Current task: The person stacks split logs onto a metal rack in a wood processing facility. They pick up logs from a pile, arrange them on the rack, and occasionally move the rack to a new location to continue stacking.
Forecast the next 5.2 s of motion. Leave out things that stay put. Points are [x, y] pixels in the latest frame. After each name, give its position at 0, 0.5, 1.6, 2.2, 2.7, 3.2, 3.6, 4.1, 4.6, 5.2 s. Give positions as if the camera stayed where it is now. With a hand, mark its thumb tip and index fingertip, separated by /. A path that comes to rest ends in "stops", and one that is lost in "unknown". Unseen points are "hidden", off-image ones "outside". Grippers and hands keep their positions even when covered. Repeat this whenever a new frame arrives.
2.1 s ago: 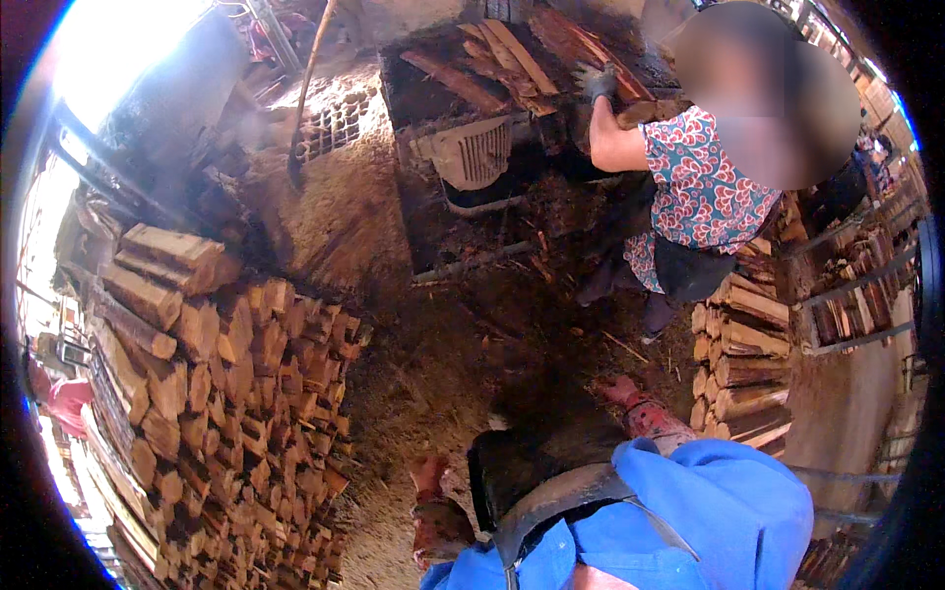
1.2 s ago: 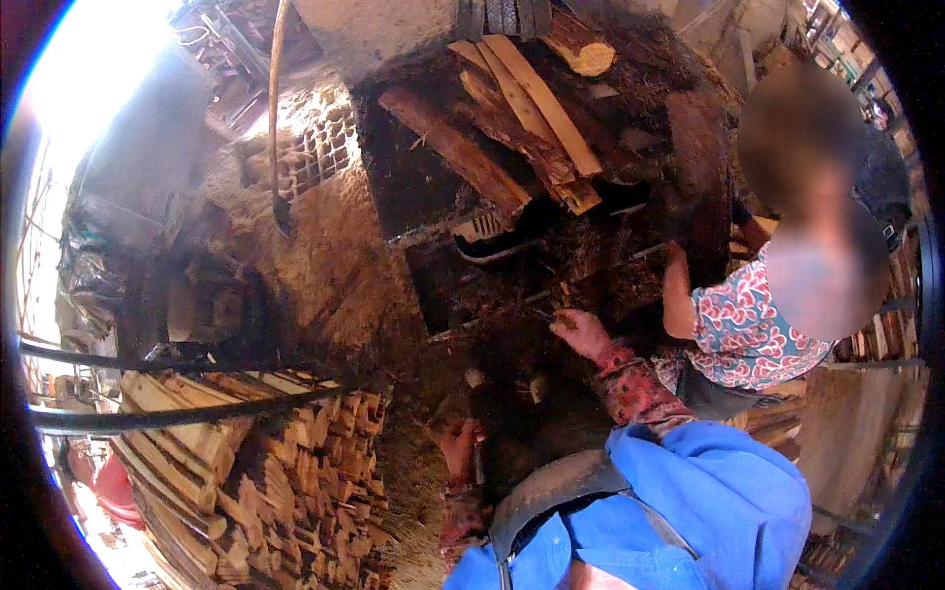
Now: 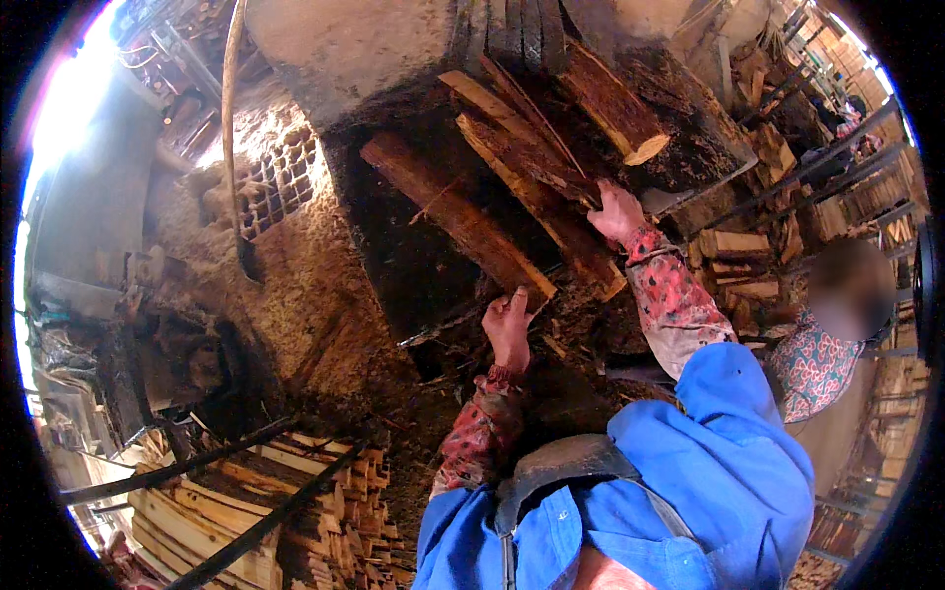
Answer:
reddish bark slab: [458, 217] [448, 236] [426, 232] [418, 210] hidden hidden hidden hidden hidden hidden
brown bark slab: [529, 143] [548, 146] [457, 212] [447, 207] [444, 228] [431, 207] hidden hidden hidden hidden
wide rough bark slab: hidden hidden hidden [594, 129] [592, 135] [476, 147] [459, 181] [462, 182] [446, 205] [437, 236]
thin pale-edged slab: hidden [528, 123] [528, 123] [528, 123] [528, 123] [528, 123] [528, 123] [528, 123] [523, 121] [518, 160]
left hand: [519, 292]/[517, 299] [505, 314]/[490, 299] [467, 285]/[455, 274] [470, 235]/[461, 236] [472, 246]/[451, 239] [464, 218]/[453, 228] [479, 207]/[445, 229] [477, 211]/[448, 223] [468, 234]/[447, 240] [456, 260]/[440, 265]
right hand: [592, 212]/[603, 179] [589, 203]/[594, 177] [500, 253]/[510, 239] [485, 283]/[500, 247] [608, 215]/[637, 194] [529, 240]/[542, 215] [550, 224]/[558, 200] [639, 199]/[641, 169] [596, 190]/[601, 162] [579, 248]/[580, 216]

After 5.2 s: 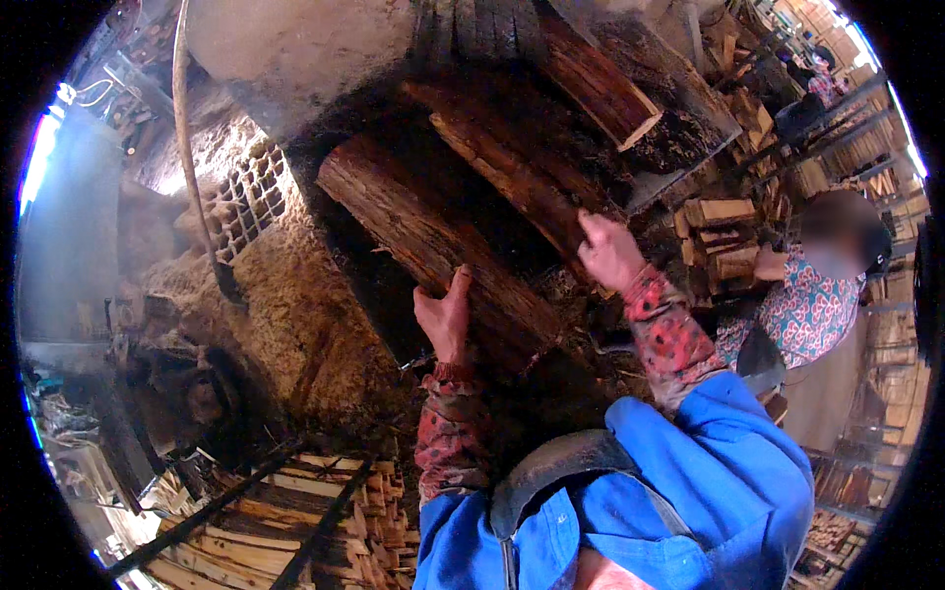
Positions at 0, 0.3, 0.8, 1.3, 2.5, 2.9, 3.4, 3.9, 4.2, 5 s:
wide rough bark slab: [439, 248] [443, 255] [443, 245] [431, 224] [429, 239] [430, 231] [431, 205] hidden hidden hidden
yellow-patched bark slab: [514, 189] [514, 189] [534, 187] [467, 212] [457, 222] [457, 218] [453, 202] [455, 188] [449, 184] [435, 211]
thin pale-edged slab: [509, 155] [487, 190] [482, 180] hidden hidden hidden hidden hidden hidden hidden
narrow bark slab: hidden hidden [538, 120] [538, 120] [523, 151] [529, 148] [512, 128] [519, 126] [510, 107] [443, 147]
left hand: [460, 270]/[442, 274] [464, 275]/[431, 280] [466, 269]/[436, 269] [467, 231]/[447, 234] [471, 243]/[431, 259] [472, 235]/[428, 254] [470, 209]/[425, 231] [466, 190]/[440, 204] [456, 183]/[435, 198] [453, 226]/[436, 236]
right hand: [582, 242]/[580, 209] [561, 289]/[567, 245] [599, 240]/[622, 219] [554, 237]/[568, 219] [585, 241]/[599, 206] [587, 196]/[603, 162] [567, 196]/[582, 155] [581, 200]/[595, 169] [570, 177]/[579, 147] [502, 223]/[517, 189]

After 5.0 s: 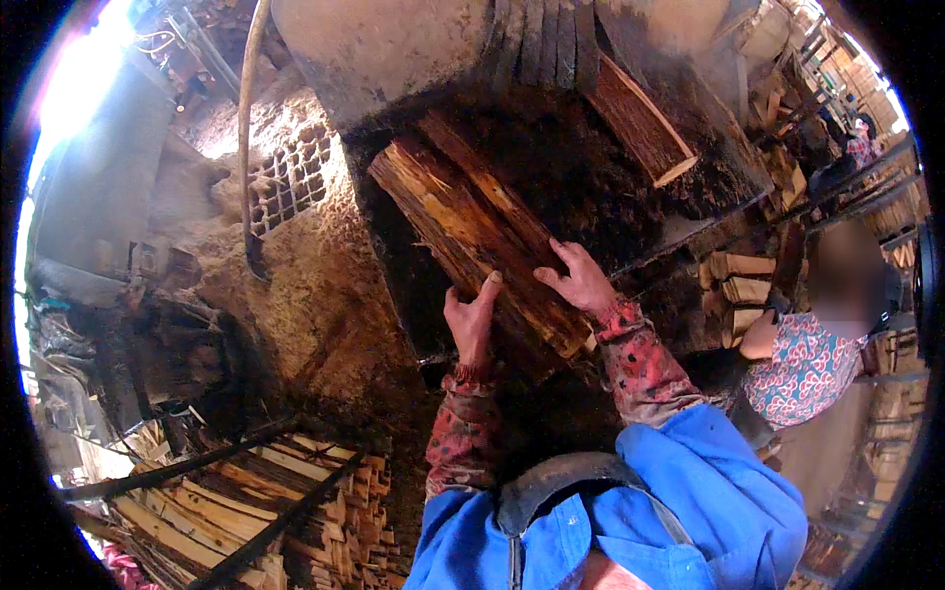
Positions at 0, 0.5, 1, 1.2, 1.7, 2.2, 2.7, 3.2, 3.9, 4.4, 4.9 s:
yellow-patched bark slab: [475, 243] [471, 267] [481, 269] [475, 277] [490, 264] [486, 263] [485, 261] [511, 261] [519, 236] [519, 244] [496, 274]
narrow bark slab: [495, 192] [489, 213] [497, 219] [495, 228] [514, 224] [515, 217] [511, 215] [549, 192] [549, 192] [549, 192] hidden
dark bark slab: hidden hidden hidden hidden hidden hidden hidden [564, 161] [541, 166] [574, 178] [498, 233]
left hand: [494, 272]/[476, 275] [478, 285]/[447, 276] [480, 295]/[454, 276] [483, 303]/[462, 287] [497, 293]/[458, 273] [491, 288]/[445, 272] [490, 284]/[447, 270] [515, 278]/[465, 267] [533, 256]/[480, 246] [534, 266]/[478, 256] [521, 295]/[472, 281]
right hand: [536, 274]/[555, 242] [530, 296]/[547, 267] [529, 307]/[546, 276] [529, 317]/[547, 284] [538, 306]/[557, 275] [541, 304]/[559, 272] [536, 300]/[554, 269] [591, 282]/[602, 250] [595, 234]/[607, 192] [632, 249]/[644, 212] [580, 330]/[594, 284]

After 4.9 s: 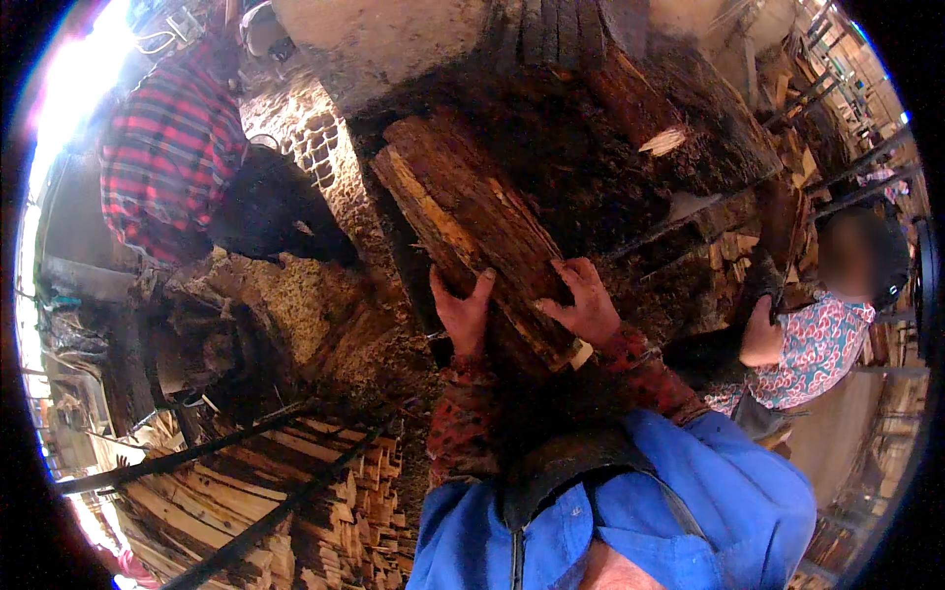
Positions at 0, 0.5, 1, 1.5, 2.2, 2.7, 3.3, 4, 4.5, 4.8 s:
yellow-patched bark slab: [461, 254] [448, 299] [429, 301] [435, 257] [433, 212] [435, 204] [436, 205] [412, 221] [410, 233] [415, 238]
dark bark slab: [484, 214] [470, 251] [470, 251] [470, 251] hidden hidden hidden hidden hidden hidden
slab with tapered pale face: [632, 96] [632, 96] [617, 165] [621, 130] [468, 166] [462, 208] stops
bark-edged plank: hidden hidden hidden hidden [485, 84] [485, 84] [494, 105] [470, 122] [479, 151] [478, 161]
left hand: [484, 273]/[441, 261] [466, 320]/[426, 302] [445, 326]/[405, 309] [449, 276]/[407, 266] [459, 228]/[411, 223] [452, 214]/[410, 212] [450, 223]/[411, 218] [435, 228]/[397, 225] [429, 251]/[395, 244] [432, 254]/[400, 246]
right hand: [541, 308]/[556, 262] [567, 297]/[577, 271] [631, 198]/[659, 171] [655, 166]/[669, 162] [548, 224]/[551, 224] [549, 201]/[558, 187] [568, 206]/[574, 173] [566, 212]/[576, 176] [563, 239]/[586, 221] [564, 234]/[579, 229]

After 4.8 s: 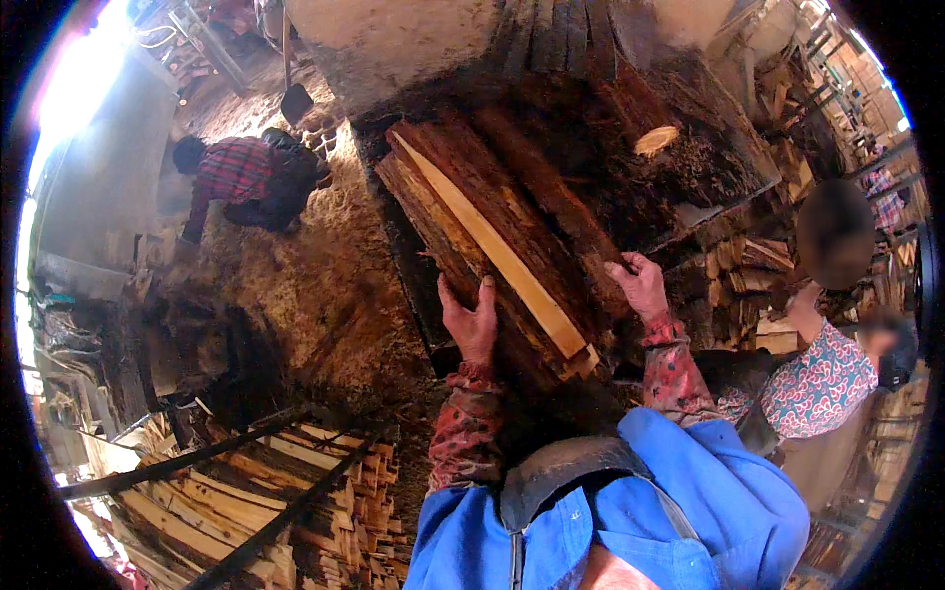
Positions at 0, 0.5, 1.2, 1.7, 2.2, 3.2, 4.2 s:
yellow-patched bark slab: [465, 263] [470, 253] [474, 239] [476, 235] [476, 221] [470, 217] [481, 210]
bark-edged plank: [551, 199] [549, 185] [540, 164] [543, 163] [549, 159] [509, 179] [504, 190]
left hand: [485, 281]/[447, 269] [495, 271]/[453, 261] [495, 266]/[447, 256] [496, 258]/[452, 249] [495, 244]/[454, 234] [489, 242]/[448, 235] [495, 242]/[458, 233]
right hand: [608, 266]/[619, 259] [611, 268]/[610, 262] [593, 270]/[596, 254] [607, 233]/[608, 209] [620, 224]/[623, 209] [586, 252]/[592, 223] [595, 255]/[605, 225]

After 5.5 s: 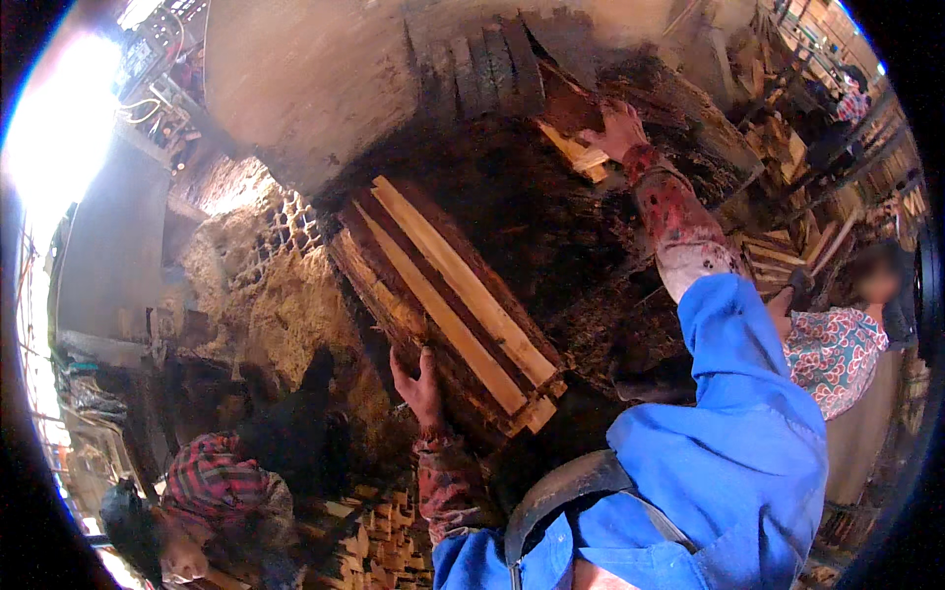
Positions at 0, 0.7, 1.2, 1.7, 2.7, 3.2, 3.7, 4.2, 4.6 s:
yellow-patched bark slab: [413, 324] [378, 313] [379, 313] [377, 295] [390, 289] [390, 297] [387, 313] [388, 313] [391, 306]
pale knotted plank: [573, 125] [534, 135] [532, 159] [482, 218] [418, 268] stops
narrow pale plank: hidden hidden hidden hidden [472, 249] [485, 251] [428, 246] [434, 246] [436, 242]
left hand: [422, 352]/[398, 342] [387, 327]/[364, 323] [389, 329]/[369, 324] [392, 317]/[368, 313] [401, 307]/[376, 306] [402, 318]/[379, 314] [399, 333]/[378, 327] [397, 331]/[376, 325] [398, 323]/[378, 318]
right hand: [585, 132]/[602, 102] [552, 158]/[565, 142] [555, 209]/[569, 206] [537, 279]/[541, 275] [496, 299]/[507, 288] [533, 287]/[532, 274] [476, 309]/[480, 292] [490, 322]/[495, 302] [492, 316]/[495, 294]

